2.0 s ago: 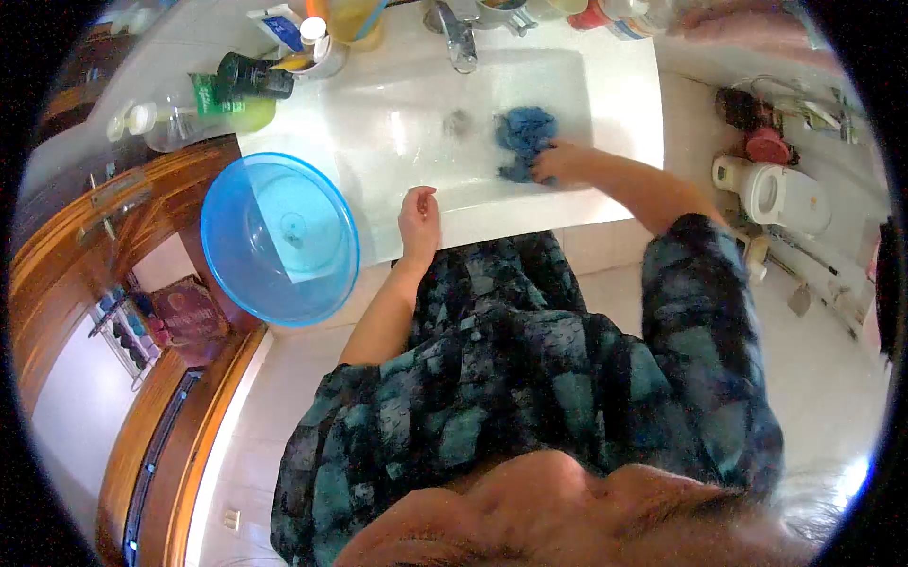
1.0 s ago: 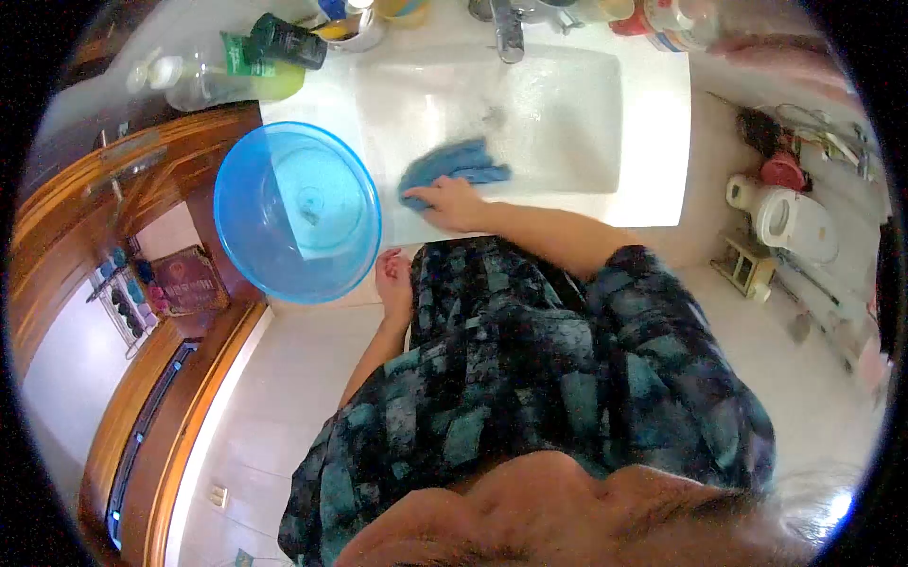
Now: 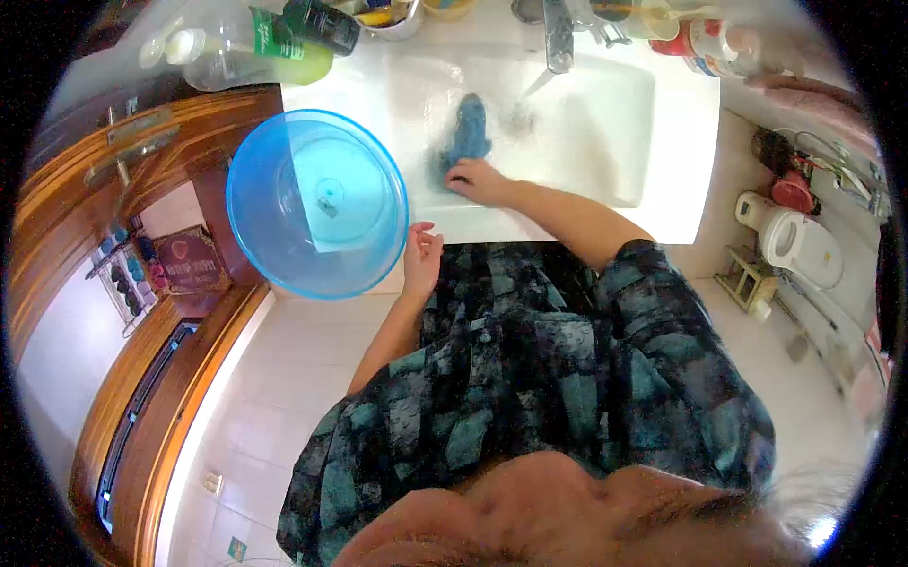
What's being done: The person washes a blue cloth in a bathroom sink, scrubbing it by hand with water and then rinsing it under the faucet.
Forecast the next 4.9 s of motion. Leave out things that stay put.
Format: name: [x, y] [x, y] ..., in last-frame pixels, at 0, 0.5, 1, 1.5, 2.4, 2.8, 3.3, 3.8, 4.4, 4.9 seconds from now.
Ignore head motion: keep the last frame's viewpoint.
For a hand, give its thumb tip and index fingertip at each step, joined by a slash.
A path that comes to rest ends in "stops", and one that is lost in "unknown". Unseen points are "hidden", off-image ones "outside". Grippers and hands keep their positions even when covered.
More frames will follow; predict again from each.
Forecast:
blue cloth: [467, 137] [475, 136] [525, 155] [501, 129] [465, 133] [446, 166] [464, 125] [446, 143] [471, 145] [440, 150]
left hand: [442, 237]/[430, 224] [425, 239]/[413, 227] [436, 229]/[427, 211] [470, 134]/[465, 121] [438, 153]/[430, 141] [413, 136]/[439, 140] [409, 122]/[435, 128] [446, 128]/[461, 123] [444, 137]/[444, 146] [444, 131]/[470, 131]
right hand: [449, 187]/[446, 184] [482, 175]/[483, 174] [546, 187]/[548, 177] [539, 140]/[529, 117] [487, 126]/[516, 93] [397, 189]/[409, 172] [499, 94]/[515, 87] [415, 155]/[431, 149] [476, 120]/[492, 103] [424, 150]/[435, 146]

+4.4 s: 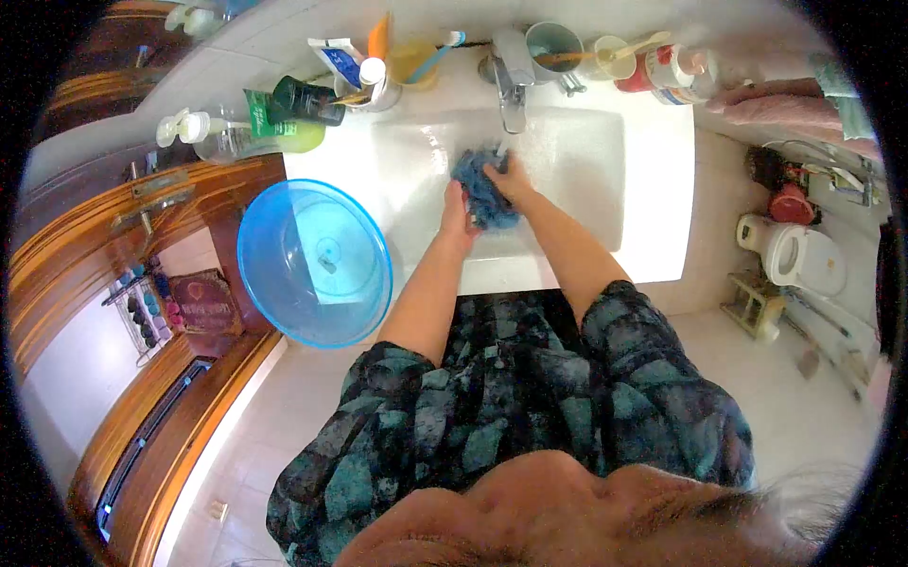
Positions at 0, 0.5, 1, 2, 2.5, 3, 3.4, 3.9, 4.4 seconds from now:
blue cloth: [485, 189] [460, 194] [462, 189] [484, 172] [500, 200] [531, 202] [518, 200] [479, 169] [550, 186]
chrome faucet lever: [512, 58] [512, 58] [512, 58] [512, 58] [512, 58] [512, 58] [512, 58] [512, 58] [543, 71]
left hand: [463, 183]/[462, 189] [464, 178]/[484, 178] [433, 178]/[468, 182] [471, 179]/[461, 170] [477, 190]/[473, 170] [465, 189]/[461, 170] [519, 206]/[515, 196] [451, 182]/[436, 166] [557, 173]/[593, 122]
right hand: [489, 166]/[503, 151] [447, 195]/[456, 191] [462, 194]/[469, 181] [507, 167]/[502, 151] [525, 185]/[509, 172] [585, 195]/[584, 181] [534, 217]/[530, 178] [506, 176]/[506, 145] [539, 192]/[553, 168]

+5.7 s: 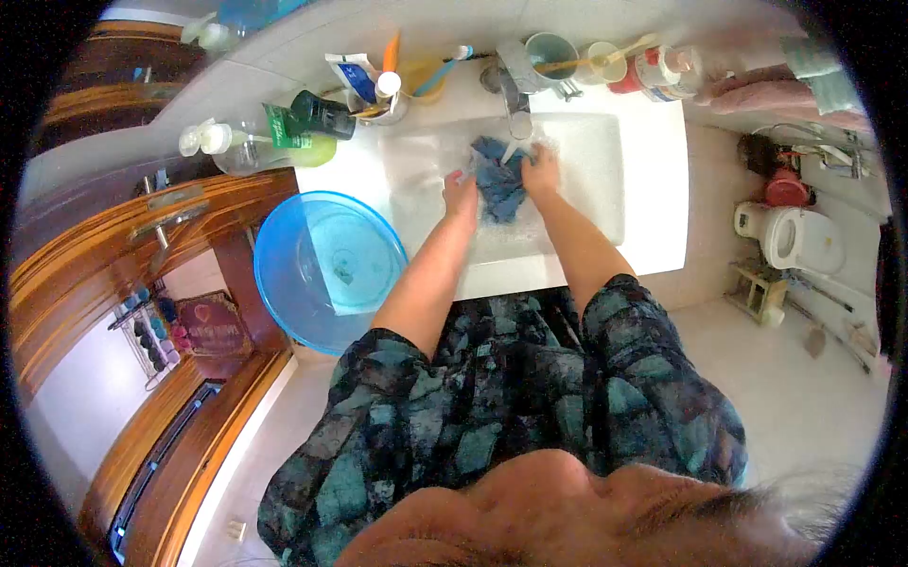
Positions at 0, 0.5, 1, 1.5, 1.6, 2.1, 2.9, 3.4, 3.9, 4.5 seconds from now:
blue cloth: [498, 180] [505, 165] [493, 195] [504, 200] [507, 197] [499, 228] [475, 216] [449, 195] [461, 244] [457, 252]
chrome faucet lever: [516, 67] [516, 67] [516, 67] [499, 70] [488, 82] [471, 103] stops
left hand: [475, 176]/[463, 169] [479, 194]/[463, 180] [476, 199]/[470, 185] [497, 132]/[516, 95] [490, 145]/[500, 113] [505, 182]/[513, 199] [464, 214]/[498, 210] [480, 234]/[463, 225] [449, 242]/[486, 249] [483, 258]/[476, 252]
right hand: [517, 158]/[525, 145] [533, 156]/[541, 145] [506, 169]/[499, 153] [516, 186]/[524, 171] [517, 195]/[526, 180] [509, 278]/[504, 278] [496, 170]/[470, 147] [446, 203]/[448, 185] [521, 185]/[464, 175] [435, 217]/[420, 214]

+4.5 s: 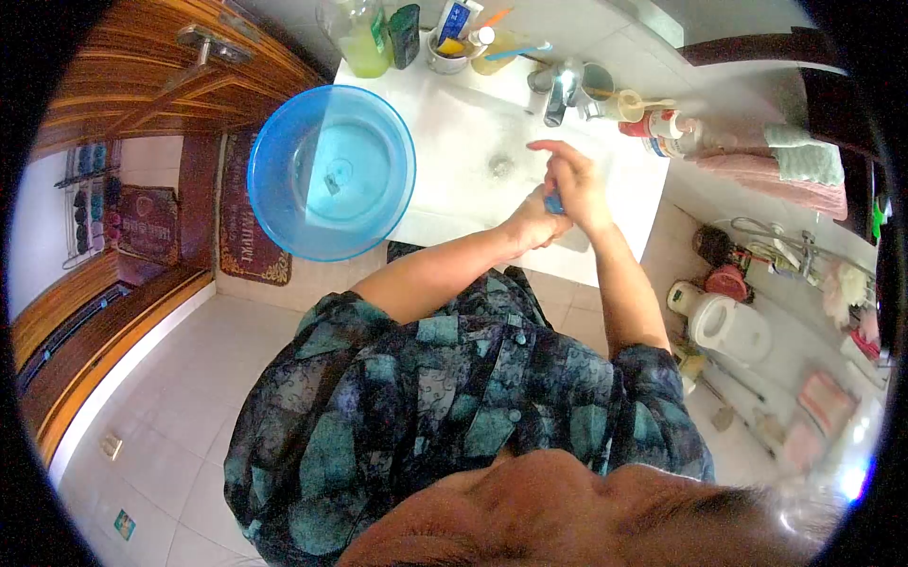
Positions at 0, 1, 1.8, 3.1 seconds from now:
blue cloth: [555, 203] [495, 180] [493, 192] [380, 301]
left hand: [577, 219]/[567, 212] [515, 204]/[482, 194] [476, 179]/[482, 166] [466, 334]/[413, 271]
right hand: [552, 159]/[535, 149] [516, 162]/[512, 170] [531, 256]/[535, 215] [389, 291]/[364, 251]

